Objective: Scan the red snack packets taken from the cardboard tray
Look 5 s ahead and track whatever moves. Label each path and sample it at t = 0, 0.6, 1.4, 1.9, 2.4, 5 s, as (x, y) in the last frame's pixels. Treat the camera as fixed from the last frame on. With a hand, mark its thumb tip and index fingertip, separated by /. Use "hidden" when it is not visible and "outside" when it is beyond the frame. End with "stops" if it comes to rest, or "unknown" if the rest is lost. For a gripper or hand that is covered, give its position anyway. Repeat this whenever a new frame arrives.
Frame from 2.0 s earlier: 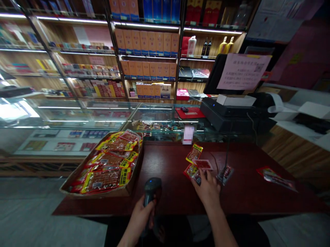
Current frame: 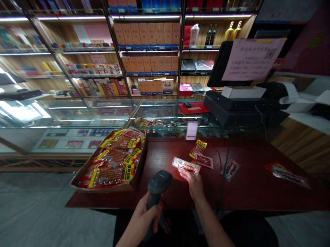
black handheld barcode scanner: (158, 187) (160, 186) (155, 183) (153, 182) (153, 185) (166, 194)
silvery red snack packet: (186, 165) (188, 167) (83, 187) (83, 184) stops
small red and yellow snack packet: (195, 168) (195, 168) (195, 168) (187, 172) (179, 176) (179, 168)
right hand: (184, 169)/(185, 166) (188, 171)/(186, 168) (80, 186)/(81, 185) (185, 160)/(185, 155) (181, 178)/(183, 169) (183, 168)/(181, 155)

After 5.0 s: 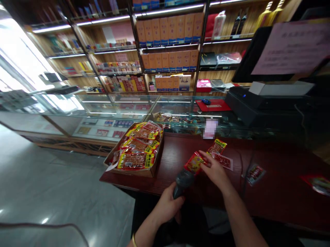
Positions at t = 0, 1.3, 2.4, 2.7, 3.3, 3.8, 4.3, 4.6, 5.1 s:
black handheld barcode scanner: (183, 184) (169, 175) (180, 183) (182, 185) (189, 193) (191, 191) (191, 191) (191, 189) (191, 186)
small red snack packet with pale-edged back: (222, 161) (227, 158) (201, 169) (212, 164) (206, 163) (205, 163) (205, 164) (204, 164) (201, 165)
left hand: (184, 199)/(184, 189) (174, 184)/(171, 183) (186, 199)/(182, 189) (188, 202)/(185, 190) (188, 214)/(193, 206) (189, 214)/(194, 206) (192, 211)/(194, 207) (191, 208)/(193, 202) (192, 202)/(193, 196)
right hand: (200, 163)/(199, 150) (214, 156)/(215, 149) (205, 173)/(205, 168) (213, 169)/(212, 165) (211, 166)/(207, 163) (209, 167)/(205, 163) (209, 167)/(205, 163) (209, 167)/(204, 164) (206, 169)/(200, 166)

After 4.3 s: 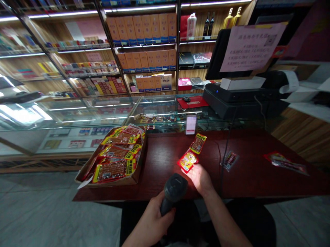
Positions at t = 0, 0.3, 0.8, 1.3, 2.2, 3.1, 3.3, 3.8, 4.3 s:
black handheld barcode scanner: (174, 192) (173, 190) (174, 186) (173, 195) (154, 182) (155, 180) (156, 180) (168, 189) (172, 190)
small red snack packet with pale-edged back: (188, 161) (187, 161) (184, 163) (183, 164) (166, 152) hidden hidden hidden hidden
yellow-ended spicy strip packet: (198, 143) (198, 143) (198, 143) (198, 143) (198, 143) (199, 137) (197, 144) (183, 157) (180, 159)
left hand: (175, 213)/(177, 208) (174, 210)/(176, 203) (176, 203)/(177, 196) (171, 217)/(175, 205) (159, 195)/(159, 186) (159, 188)/(158, 186) (161, 188)/(159, 185) (170, 208)/(172, 193) (171, 211)/(176, 198)
right hand: (192, 163)/(187, 160) (191, 164)/(186, 161) (188, 166)/(183, 164) (187, 165)/(183, 164) (168, 154)/(171, 142) (186, 140)/(194, 133) (192, 146)/(202, 137) (187, 164)/(186, 152) (184, 166)/(184, 151)

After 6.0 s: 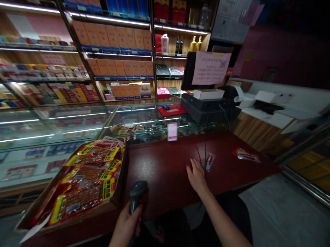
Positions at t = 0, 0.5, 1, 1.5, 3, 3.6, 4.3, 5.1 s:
black handheld barcode scanner: (137, 195) (139, 196) (140, 197) (150, 196) (158, 198) (142, 197) (143, 197) hidden
small dark clear-edged snack packet: (209, 162) (202, 161) (166, 169) (169, 169) (167, 169) (169, 169) (68, 156) hidden
left hand: (146, 202)/(142, 204) (146, 202)/(143, 204) (147, 204)/(144, 203) (158, 206)/(154, 202) (161, 219)/(162, 204) (148, 208)/(148, 200) (148, 212)/(149, 196) unknown
right hand: (189, 167)/(191, 160) (199, 166)/(202, 158) (170, 175)/(171, 161) (173, 175)/(174, 160) (172, 176)/(172, 160) (173, 170)/(171, 166) (80, 148)/(67, 153) (204, 152)/(212, 149)

